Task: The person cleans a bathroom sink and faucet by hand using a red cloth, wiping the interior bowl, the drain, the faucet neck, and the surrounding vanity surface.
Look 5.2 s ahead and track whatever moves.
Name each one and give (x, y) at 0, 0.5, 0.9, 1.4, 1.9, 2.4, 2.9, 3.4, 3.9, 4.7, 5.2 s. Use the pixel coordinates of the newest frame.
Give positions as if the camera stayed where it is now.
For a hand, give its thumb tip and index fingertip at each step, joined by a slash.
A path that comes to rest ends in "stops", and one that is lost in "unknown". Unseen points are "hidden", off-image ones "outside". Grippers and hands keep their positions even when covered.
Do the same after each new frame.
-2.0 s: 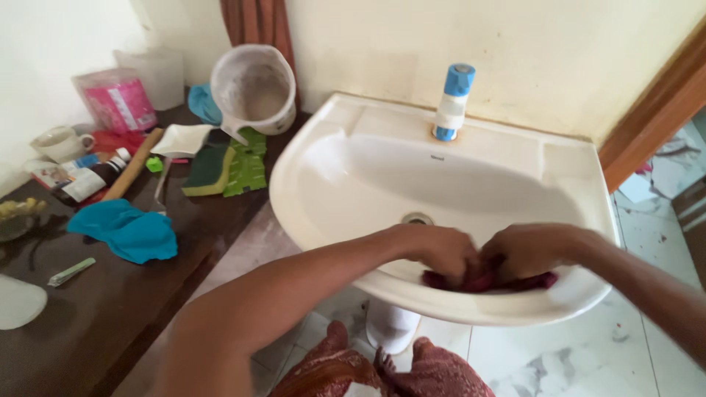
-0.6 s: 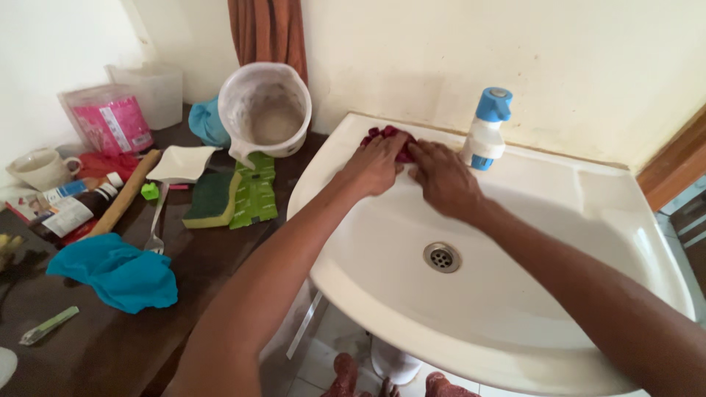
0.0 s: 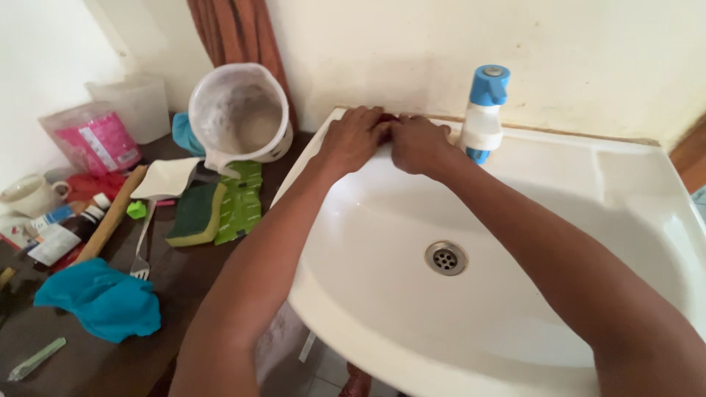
dark red cloth: (387, 121) (390, 118) (401, 138) (366, 126) (355, 148) (356, 130) (378, 149) (420, 145) (357, 134) (290, 227) (277, 305)
left hand: (387, 125)/(383, 118) (394, 146)/(404, 126) (381, 134)/(385, 131) (368, 129)/(357, 127) (354, 147)/(338, 150) (357, 138)/(356, 126) (362, 151)/(359, 146) (413, 160)/(416, 145) (346, 138)/(345, 140) (279, 208)/(280, 204) (262, 274)/(274, 265)
right hand: (401, 142)/(390, 127) (409, 149)/(406, 146) (420, 133)/(423, 142) (374, 124)/(367, 124) (374, 145)/(356, 144) (369, 132)/(356, 138) (396, 144)/(394, 151) (435, 138)/(443, 141) (358, 142)/(356, 138) (290, 208)/(285, 195) (284, 308)/(291, 286)

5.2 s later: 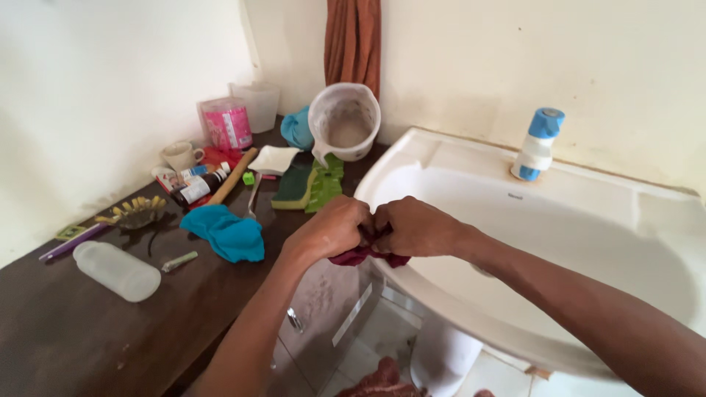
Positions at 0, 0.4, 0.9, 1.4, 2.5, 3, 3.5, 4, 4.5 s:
dark red cloth: (367, 253) (432, 299) (627, 366) (663, 274) (613, 211) (606, 205) (527, 210) (467, 224) (546, 275)
left hand: (358, 230)/(366, 226) (421, 271)/(438, 272) (620, 361)/(617, 348) (635, 296)/(633, 297) (578, 215)/(587, 208) (590, 214)/(582, 215) (488, 215)/(505, 217) (437, 234)/(441, 236) (500, 274)/(500, 281)
right hand: (378, 249)/(381, 239) (460, 298)/(450, 287) (641, 353)/(632, 342) (665, 275)/(659, 262) (623, 202)/(617, 198) (602, 193)/(598, 188) (551, 210)/(553, 206) (487, 240)/(469, 235) (556, 274)/(549, 275)

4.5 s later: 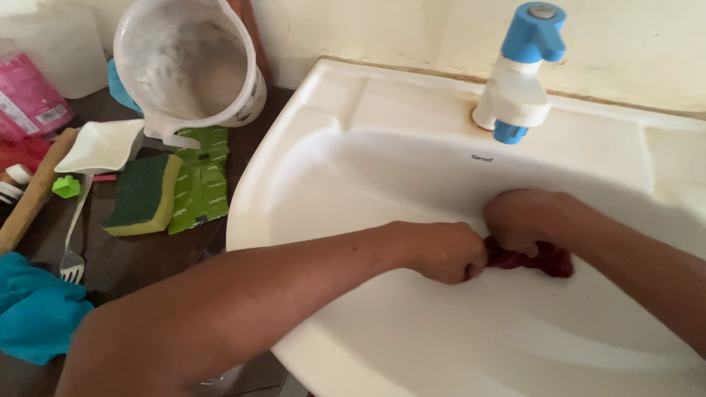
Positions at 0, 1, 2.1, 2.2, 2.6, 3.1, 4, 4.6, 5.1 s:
dark red cloth: (518, 258) (352, 350) (646, 390) outside (386, 392) (376, 392) (645, 207) (620, 184) (488, 300)
left hand: (461, 269)/(462, 274) (293, 317)/(328, 314) unknown
right hand: (530, 253)/(520, 251) (389, 390)/(387, 371) outside outside outside/(385, 394) outside outside/(690, 182) (639, 233)/(641, 173) (540, 315)/(526, 297)

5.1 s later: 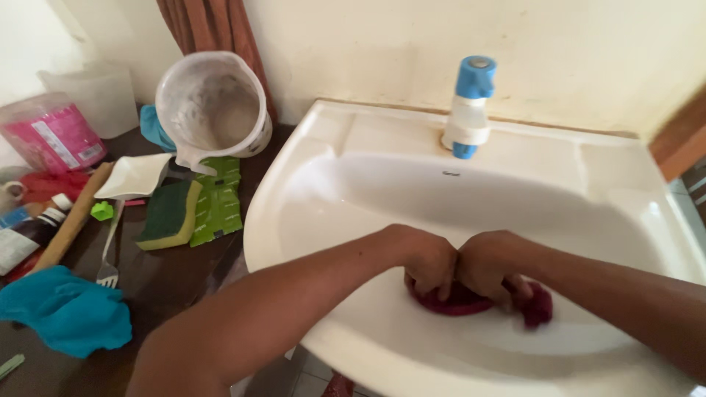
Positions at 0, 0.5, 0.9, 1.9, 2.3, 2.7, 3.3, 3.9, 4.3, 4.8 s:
dark red cloth: (469, 299) (423, 230) (407, 228) (403, 221) (412, 241) (396, 238) (387, 248) (401, 253) (394, 294) (419, 232)
left hand: (413, 284)/(442, 303) (393, 208)/(391, 207) (394, 226)/(388, 227) (370, 215)/(372, 215) (374, 211)/(390, 212) (383, 194)/(391, 194) (412, 237)/(397, 228) (378, 270)/(388, 244) (368, 296)/(374, 285) (401, 228)/(401, 225)
right hand: (514, 310)/(503, 295) (426, 223)/(420, 214) (431, 231)/(419, 224) (427, 215)/(409, 207) (415, 205)/(416, 189) (402, 241)/(390, 207) (405, 269)/(398, 252) (411, 247)/(409, 227) (397, 299)/(400, 296) (435, 224)/(431, 220)

